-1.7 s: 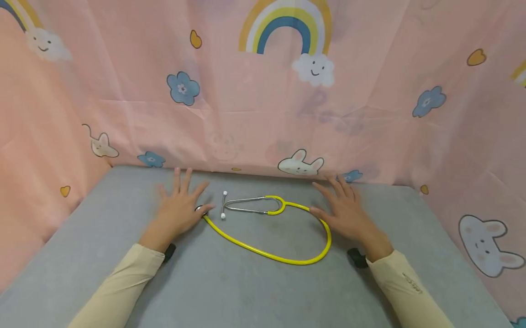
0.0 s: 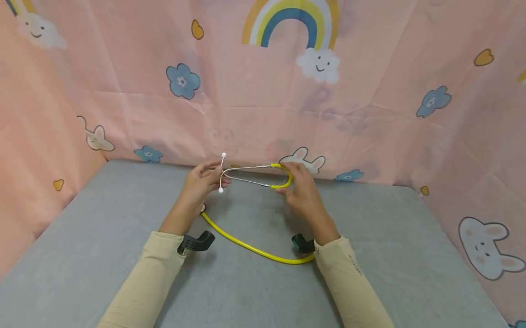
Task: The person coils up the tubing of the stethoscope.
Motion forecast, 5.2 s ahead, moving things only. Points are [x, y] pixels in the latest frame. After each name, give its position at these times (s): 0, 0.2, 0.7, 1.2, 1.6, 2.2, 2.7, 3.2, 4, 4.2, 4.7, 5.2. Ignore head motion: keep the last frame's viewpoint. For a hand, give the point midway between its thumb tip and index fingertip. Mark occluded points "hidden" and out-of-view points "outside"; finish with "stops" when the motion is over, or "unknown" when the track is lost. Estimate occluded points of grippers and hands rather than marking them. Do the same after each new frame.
yellow stethoscope: [266, 191] [265, 191] [267, 189] [267, 187] [264, 179] [274, 178] [278, 200] [281, 207] [285, 192] [280, 183] [246, 167] [249, 177]
left hand: [230, 165] [230, 163] [239, 170] [231, 168] [220, 161] [229, 163] [248, 171] [260, 180] [269, 174] [261, 170] [227, 152] [238, 162]
right hand: [285, 177] [284, 175] [286, 174] [296, 173] [316, 186] [337, 155] [307, 170] [292, 178] [277, 175] [270, 177] [259, 186] [259, 187]

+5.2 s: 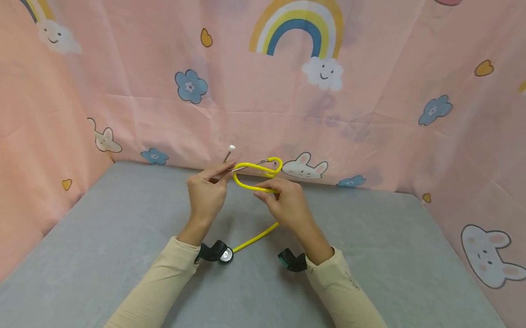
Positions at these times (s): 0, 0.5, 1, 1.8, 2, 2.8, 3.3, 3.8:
yellow stethoscope: [253, 180] [269, 197] [280, 208] [283, 205] [285, 206] [258, 174] [248, 170] [256, 183]
left hand: [243, 166] [259, 178] [267, 184] [278, 191] [280, 190] [246, 161] [237, 158] [254, 172]
right hand: [263, 190] [281, 180] [292, 175] [299, 167] [298, 168] [260, 186] [258, 189] [264, 188]

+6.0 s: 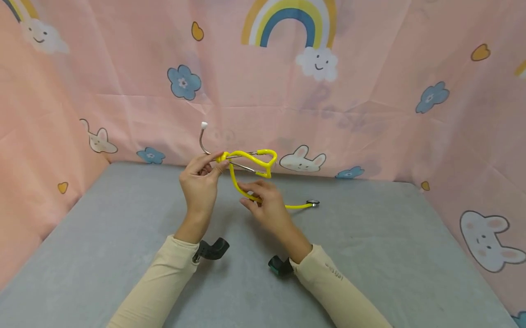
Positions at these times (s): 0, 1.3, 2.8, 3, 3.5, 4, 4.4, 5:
yellow stethoscope: [245, 166] [266, 182] [280, 194] [278, 188] [268, 174] [262, 173] stops
left hand: [235, 156] [269, 177] [280, 191] [277, 187] [266, 173] [258, 168] stops
right hand: [246, 192] [273, 182] [287, 171] [288, 169] [287, 171] [260, 182] [254, 192] [250, 203]

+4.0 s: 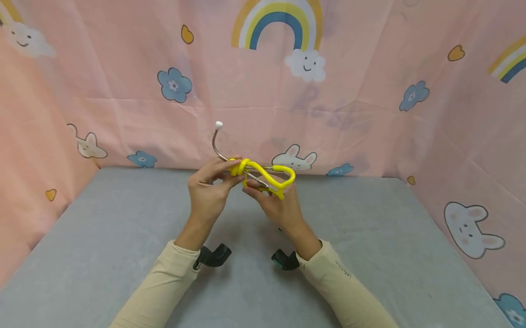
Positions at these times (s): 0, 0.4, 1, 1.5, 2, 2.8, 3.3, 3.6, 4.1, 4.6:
yellow stethoscope: [255, 172] [254, 171] [253, 170] [253, 169] [241, 164] [231, 162] [251, 175] [268, 186] [275, 193] [280, 201]
left hand: [251, 167] [250, 165] [252, 168] [255, 168] [245, 163] [235, 161] [253, 176] [269, 189] [278, 197] [280, 202]
right hand: [253, 181] [248, 191] [244, 202] [249, 203] [252, 195] [248, 209] [268, 185] [287, 170] [291, 163] [285, 172]

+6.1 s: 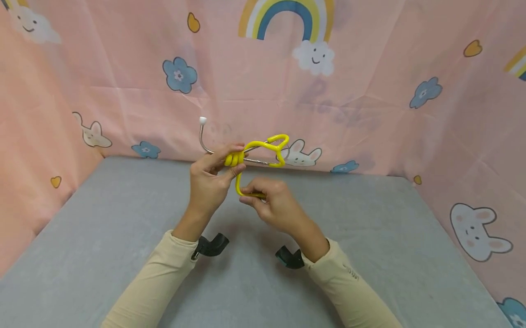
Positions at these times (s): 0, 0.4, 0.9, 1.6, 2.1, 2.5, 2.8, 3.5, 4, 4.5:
yellow stethoscope: [247, 157] [245, 156] [232, 149] [224, 146] [239, 154] [255, 169] [269, 182] [279, 193] [268, 184] [259, 172]
left hand: [253, 157] [248, 157] [235, 150] [229, 145] [244, 156] [259, 172] [267, 185] [280, 199] [270, 188] [262, 174]
right hand: [248, 199] [247, 202] [258, 185] [250, 199] [259, 192] [277, 176] [291, 165] [295, 161] [297, 164] [290, 164]

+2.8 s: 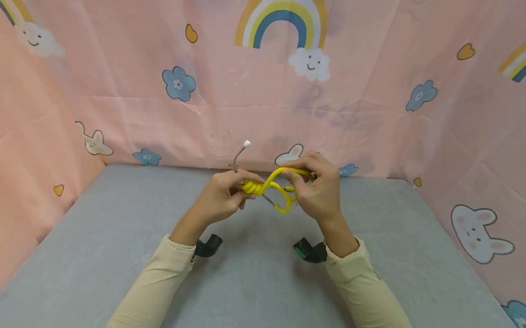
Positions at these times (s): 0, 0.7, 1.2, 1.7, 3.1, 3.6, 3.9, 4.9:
yellow stethoscope: [266, 186] [276, 197] [266, 188] [257, 176] [242, 162] [246, 162] [260, 164] [252, 160]
left hand: [265, 189] [278, 202] [268, 192] [259, 178] [245, 164] [251, 166] [264, 171] [254, 166]
right hand: [288, 169] [292, 165] [294, 167] [287, 168] [254, 181] [263, 174] [271, 172] [275, 171]

